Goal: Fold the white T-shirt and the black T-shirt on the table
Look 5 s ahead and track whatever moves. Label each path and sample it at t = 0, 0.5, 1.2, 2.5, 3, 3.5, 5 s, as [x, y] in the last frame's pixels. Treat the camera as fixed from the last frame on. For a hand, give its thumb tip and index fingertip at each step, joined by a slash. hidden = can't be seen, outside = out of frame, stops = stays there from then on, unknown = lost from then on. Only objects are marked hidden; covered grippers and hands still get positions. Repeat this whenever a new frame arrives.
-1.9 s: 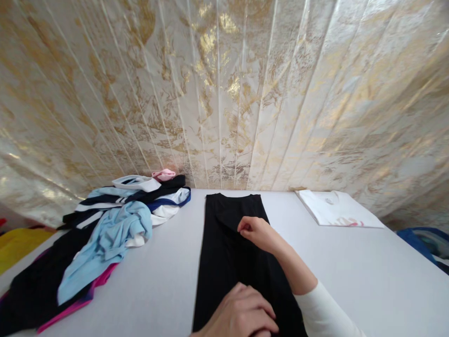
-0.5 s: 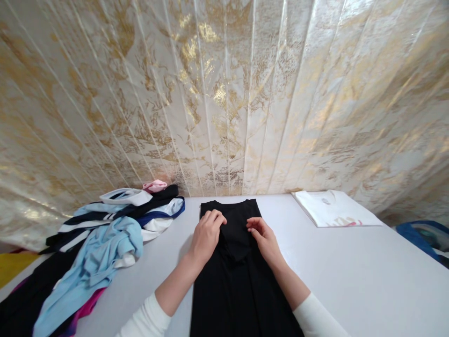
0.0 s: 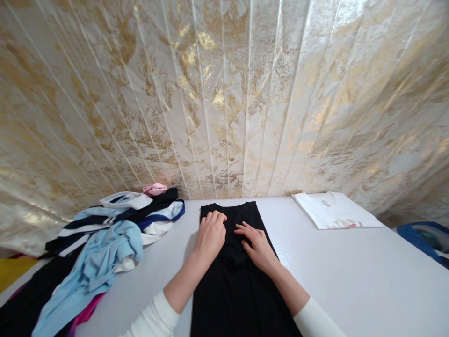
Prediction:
left hand: [220, 226]/[224, 224] [224, 220]/[224, 220] [221, 222]/[218, 218] [234, 254]/[241, 256] [244, 261]/[245, 260] [257, 298]/[254, 261] [258, 308]/[268, 307]
right hand: [245, 242]/[234, 232] [261, 205]/[251, 199] [250, 260]/[230, 250] [253, 243]/[248, 234] [255, 260]/[245, 253] [259, 247]/[247, 240] [221, 246]/[216, 229]

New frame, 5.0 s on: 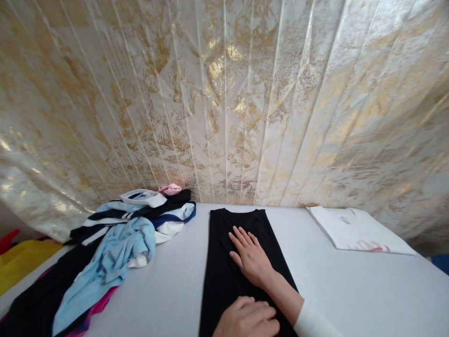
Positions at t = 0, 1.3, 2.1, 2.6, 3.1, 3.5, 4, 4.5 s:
black T-shirt: [243, 270] [240, 257] [240, 253] [244, 251] [244, 253] [245, 263] [248, 278] [251, 293]
left hand: [270, 327]/[281, 328] [209, 221]/[209, 211] [209, 211]/[212, 211] [233, 219]/[232, 221] [235, 222]/[235, 222] [248, 262]/[246, 240] [242, 257]/[243, 238] [217, 330]/[226, 293]
right hand: [231, 254]/[227, 235] [246, 229]/[247, 217] [246, 230]/[247, 217] [271, 213]/[265, 208] [265, 209]/[261, 209] [254, 241]/[246, 230] [245, 255]/[242, 237] [244, 267]/[240, 254]

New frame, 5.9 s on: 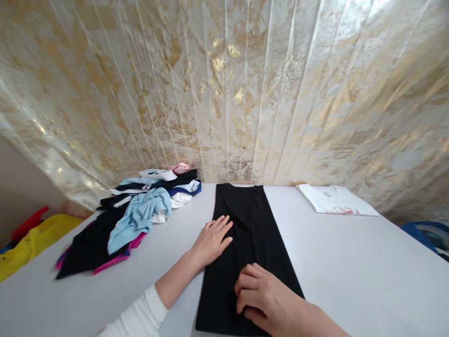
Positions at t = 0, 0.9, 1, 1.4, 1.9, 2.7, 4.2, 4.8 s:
black T-shirt: [246, 246] [245, 244] [245, 244] [246, 243] [246, 241] [244, 228] [243, 224] [242, 222]
left hand: [230, 238]/[233, 224] [229, 233]/[232, 220] [228, 234]/[232, 225] [219, 328]/[219, 311] [213, 314]/[215, 314] [228, 212]/[231, 202] [217, 254]/[222, 257] [219, 257]/[225, 260]
right hand: [246, 309]/[239, 315] [250, 292]/[236, 295] [249, 306]/[236, 307] [240, 321]/[237, 317] [242, 298]/[240, 306] [245, 209]/[243, 201] [233, 225]/[231, 225] [236, 219]/[232, 222]

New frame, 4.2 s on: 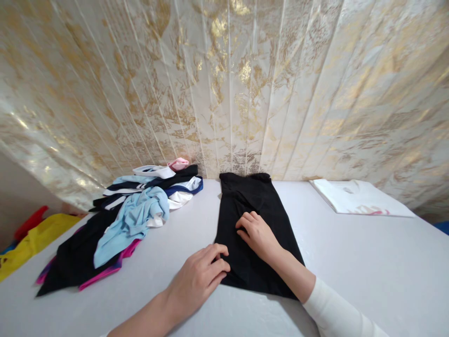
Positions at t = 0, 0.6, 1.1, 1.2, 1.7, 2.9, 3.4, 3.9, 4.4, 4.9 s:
left hand: [223, 269]/[229, 273] [225, 274]/[233, 277] [224, 274]/[231, 274] [224, 274]/[231, 273] [221, 274]/[226, 274] [221, 270]/[223, 275] [219, 272]/[224, 277] [217, 281]/[224, 286] [223, 287]/[234, 283] [217, 299]/[241, 285]
right hand: [240, 230]/[238, 229] [244, 224]/[239, 227] [252, 263]/[239, 269] [248, 259]/[239, 266] [241, 259]/[234, 260] [246, 274]/[241, 278] [245, 278]/[247, 288] [245, 285]/[247, 292] [235, 248]/[219, 243] [220, 245]/[214, 224]

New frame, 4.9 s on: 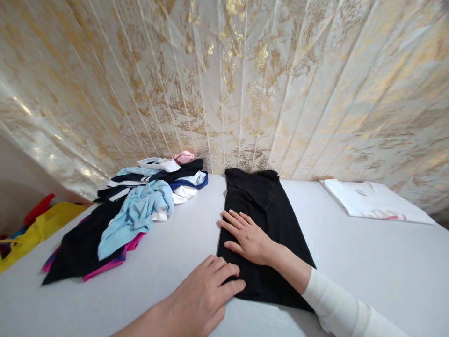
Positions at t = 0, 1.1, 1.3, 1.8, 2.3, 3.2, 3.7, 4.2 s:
left hand: [222, 301]/[248, 288] [253, 289]/[255, 292] [254, 294]/[255, 298] [246, 327]/[253, 280] [228, 291]/[240, 264] [231, 288]/[234, 300] [227, 285]/[241, 296] [224, 287]/[242, 295]
right hand: [226, 244]/[219, 222] [231, 238]/[225, 221] [231, 240]/[223, 221] [232, 239]/[225, 220] [230, 242]/[223, 222] [230, 244]/[222, 224] [233, 235]/[229, 215] [233, 235]/[230, 215]

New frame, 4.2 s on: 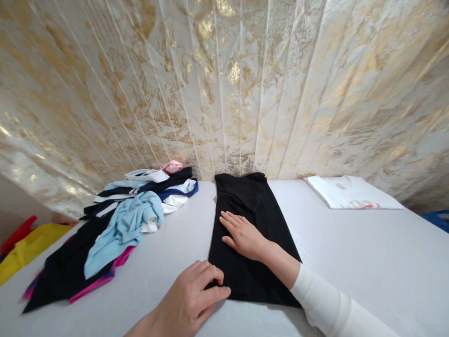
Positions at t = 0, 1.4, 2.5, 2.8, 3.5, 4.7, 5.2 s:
left hand: [213, 289]/[231, 295] [227, 296]/[234, 297] [230, 298]/[239, 296] [223, 292]/[237, 292] [222, 294]/[242, 267] [282, 309]/[287, 308] [293, 328]/[292, 316]
right hand: [224, 238]/[220, 218] [222, 241]/[212, 225] [224, 238]/[220, 218] [217, 253]/[209, 229] [226, 224]/[218, 209] [270, 250]/[257, 237] [264, 244]/[254, 224]

